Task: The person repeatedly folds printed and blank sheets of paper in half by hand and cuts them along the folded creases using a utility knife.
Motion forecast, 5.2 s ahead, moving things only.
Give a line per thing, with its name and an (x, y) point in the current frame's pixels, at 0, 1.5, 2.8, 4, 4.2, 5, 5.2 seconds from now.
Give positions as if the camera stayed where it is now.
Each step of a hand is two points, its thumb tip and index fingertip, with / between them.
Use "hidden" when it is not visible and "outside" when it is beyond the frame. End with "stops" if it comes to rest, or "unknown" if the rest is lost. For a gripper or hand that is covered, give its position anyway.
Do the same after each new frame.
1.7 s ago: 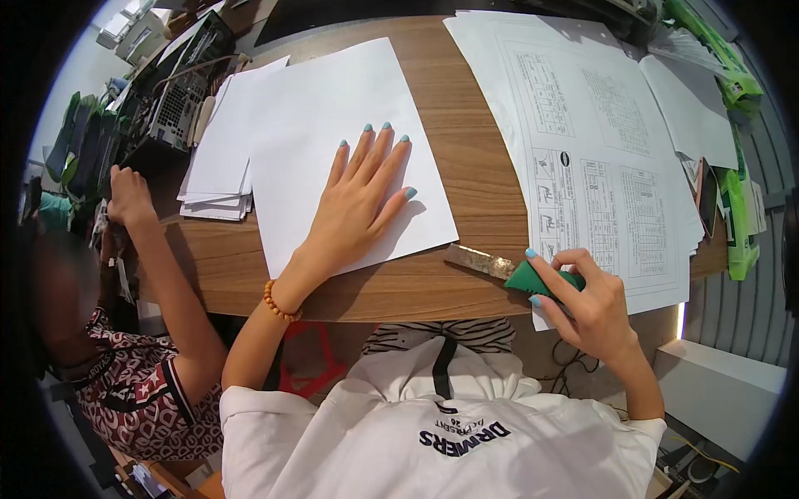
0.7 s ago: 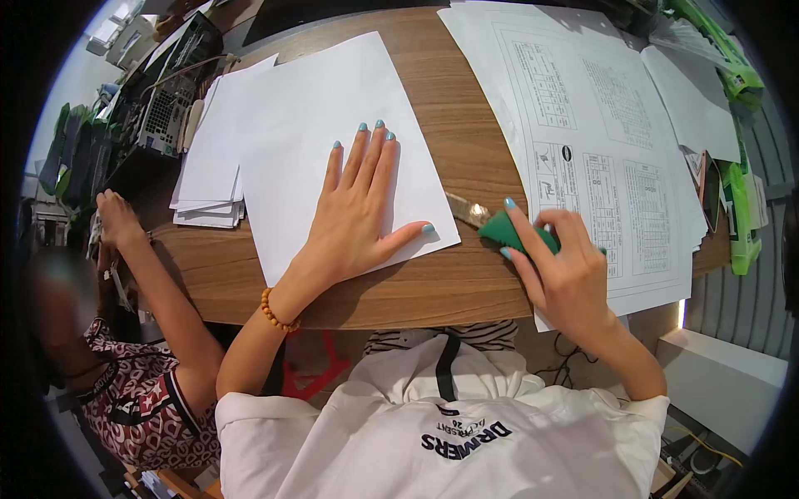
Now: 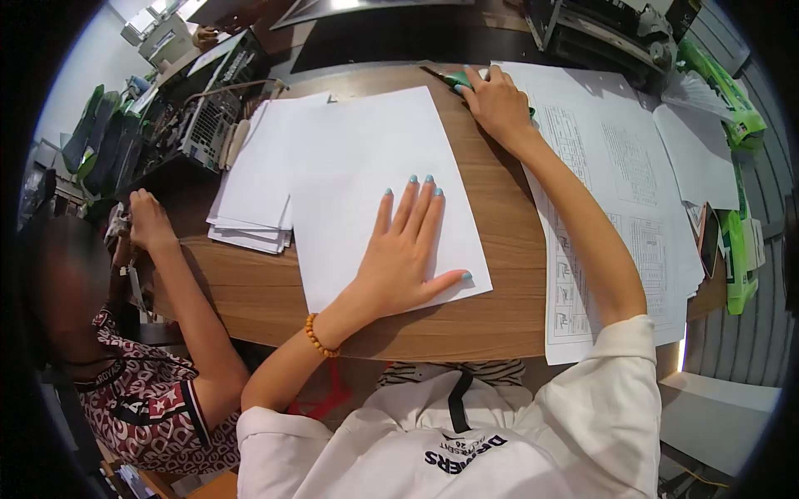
green utility knife: (466, 86) (570, 135) (570, 135) (570, 135) (570, 135) (562, 124) (577, 125)
blank white paper sheets: (381, 193) (408, 270) (422, 257) (418, 253) (423, 250) (410, 247) (408, 224)
left hand: (461, 272)/(434, 197) (360, 243)/(358, 241) (380, 230)/(386, 200) (469, 386)/(424, 267) (435, 406)/(424, 304) (403, 341)/(438, 295) (465, 278)/(456, 221)
right hand: (459, 90)/(463, 70) (459, 346)/(444, 285) (469, 308)/(446, 268) (454, 364)/(451, 310) (458, 356)/(451, 307) (574, 142)/(578, 112) (586, 153)/(588, 122)

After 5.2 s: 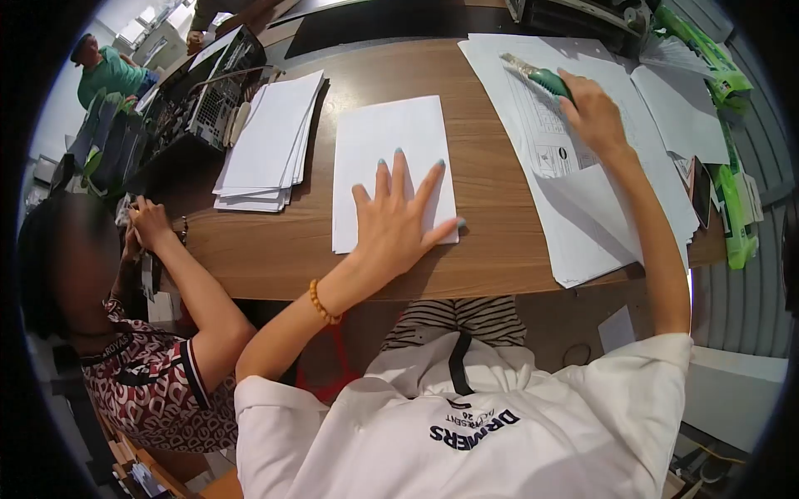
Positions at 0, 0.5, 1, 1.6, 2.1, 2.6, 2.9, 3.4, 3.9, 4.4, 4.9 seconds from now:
green utility knife: (549, 81) (538, 242) (522, 249) (518, 242) (499, 222) (507, 216) (497, 198) (453, 111) (507, 81) (529, 97) (529, 97)
left hand: (450, 220)/(437, 166) (428, 179)/(409, 130) unknown
right hand: (559, 105)/(559, 76) (568, 268)/(563, 236) (550, 275)/(546, 241) (541, 269)/(537, 235) (522, 252)/(520, 214) (532, 246)/(525, 207) (522, 226)/(517, 189) (469, 130)/(467, 101) (516, 97)/(519, 78) (467, 121)/(458, 138) (426, 144)/(434, 128)

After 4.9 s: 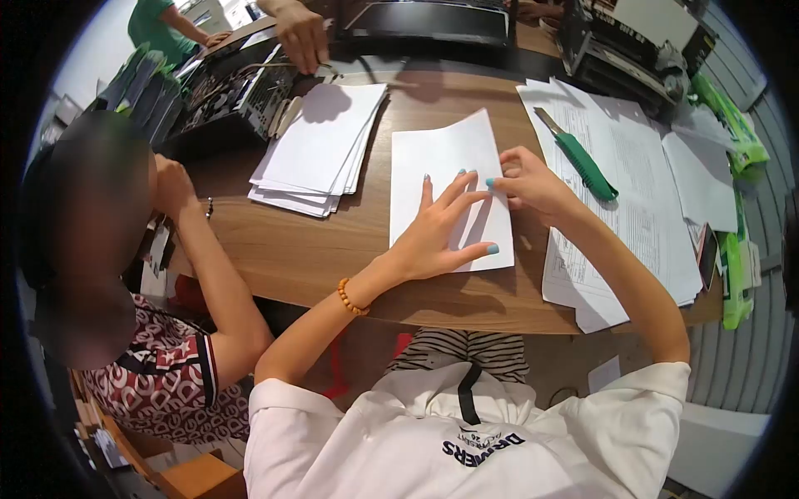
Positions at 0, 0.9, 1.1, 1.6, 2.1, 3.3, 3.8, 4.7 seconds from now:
green utility knife: (577, 153) (577, 153) (577, 153) (577, 153) (577, 153) (672, 252) stops
blank white paper sheets: (449, 193) (442, 157) (438, 159) (350, 109) (338, 110) stops
large sheet with printed tables: (604, 200) (604, 200) (604, 200) (604, 200) (604, 200) (563, 260) (537, 210) (533, 188)
left hand: (490, 253)/(485, 198) (486, 284)/(492, 287) (490, 288)/(495, 286) (473, 267)/(485, 265) (461, 250)/(480, 231) (456, 358)/(488, 337) (465, 159)/(454, 155) (519, 254)/(538, 207)
right hand: (485, 183)/(491, 168) (483, 142)/(478, 134) (478, 142)/(475, 136) (381, 97)/(384, 93) (457, 106)/(467, 84) (670, 256)/(677, 255) (614, 316)/(636, 278) (542, 263)/(549, 207)

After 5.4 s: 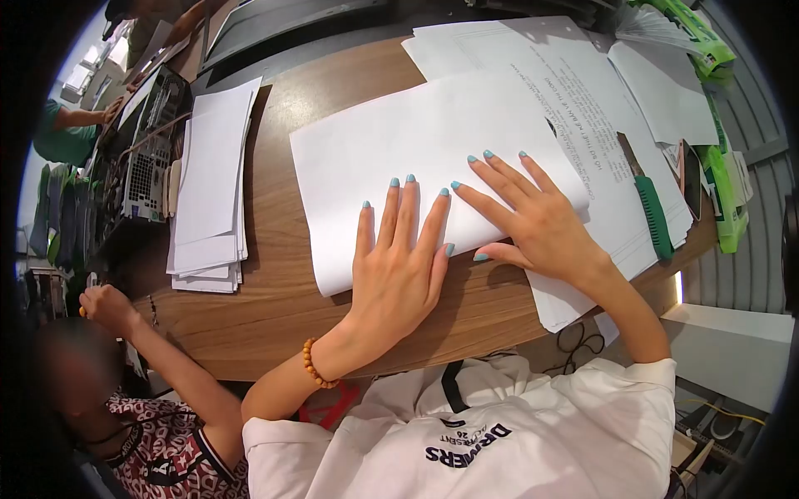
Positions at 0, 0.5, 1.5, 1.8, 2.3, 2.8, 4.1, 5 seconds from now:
green utility knife: (648, 197) (648, 197) (648, 197) (648, 197) (648, 197) (648, 197) (583, 280) (573, 271)
large sheet with printed tables: (434, 175) (427, 171) (443, 174) (443, 179) (424, 196) (423, 208) (406, 177) (411, 174)

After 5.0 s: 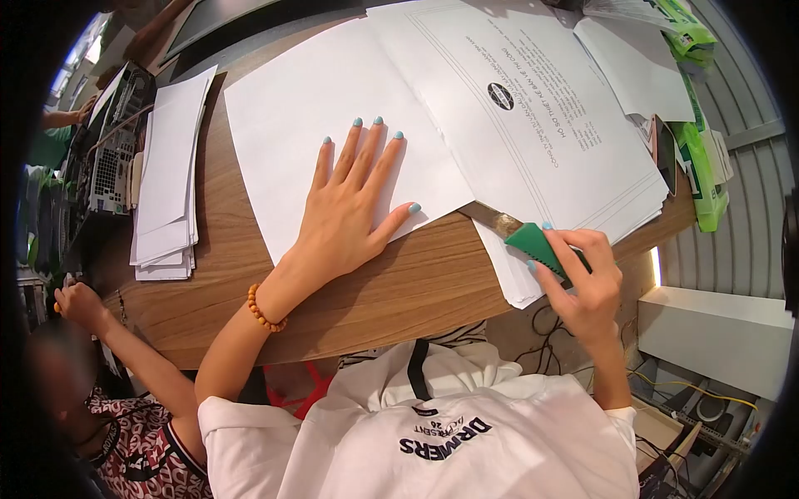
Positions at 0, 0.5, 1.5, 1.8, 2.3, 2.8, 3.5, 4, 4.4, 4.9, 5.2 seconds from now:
green utility knife: (532, 242) (516, 220) (405, 67) (414, 86) (401, 86) (370, 46) (480, 38) stops
large sheet with printed tables: (340, 140) (337, 145) (304, 157) (311, 168) (319, 169) (319, 169) (319, 171) (318, 169) (327, 170) (312, 176) (360, 255)
left hand: (407, 204)/(396, 140) (402, 220)/(404, 154) (403, 233)/(398, 166) (350, 116)/(330, 74) (352, 106)/(327, 68) (353, 106)/(328, 69) (326, 94)/(307, 60) (306, 89)/(288, 56) (313, 95)/(300, 68) (314, 100)/(305, 74) (346, 231)/(358, 203)
right hand: (543, 264)/(549, 234) (533, 241)/(535, 208) (418, 78)/(408, 50) (423, 103)/(418, 72) (407, 98)/(406, 71) (373, 55)/(372, 32) (374, 43)/(378, 29) (374, 69)/(368, 56) (393, 141)/(409, 130) (408, 164)/(399, 103) (535, 198)/(486, 183)

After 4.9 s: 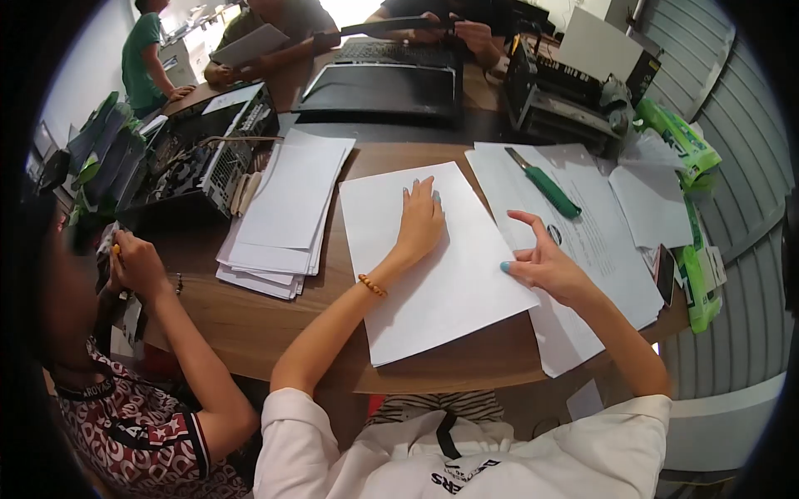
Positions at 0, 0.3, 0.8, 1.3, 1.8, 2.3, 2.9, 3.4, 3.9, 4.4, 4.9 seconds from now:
green utility knife: (544, 183) (544, 183) (544, 183) (544, 183) (544, 183) (544, 183) (544, 183) (544, 183) (544, 183) (539, 176) (526, 367)
large sheet with printed tables: (428, 259) (468, 317) (457, 331) (448, 311) (448, 307) (448, 306) (444, 300) (446, 303) (426, 316) (410, 296) (424, 280)
left hand: (437, 206)/(431, 182) (449, 303)/(459, 287) (425, 344)/(417, 332) (411, 295)/(410, 269) (407, 279)/(410, 262) (407, 280)/(411, 263) (477, 367)/(463, 314) (471, 418)/(463, 345) (431, 435)/(427, 359) (410, 360)/(422, 320) (444, 317)/(456, 277)
right hand: (509, 267)/(504, 228) (580, 289)/(557, 281) (515, 305)/(519, 299) (482, 363)/(471, 327) (477, 347)/(469, 310) (476, 345)/(468, 308) (479, 352)/(470, 310) (464, 405)/(475, 335) (510, 365)/(507, 331) (551, 194)/(562, 179) (548, 389)/(553, 364)

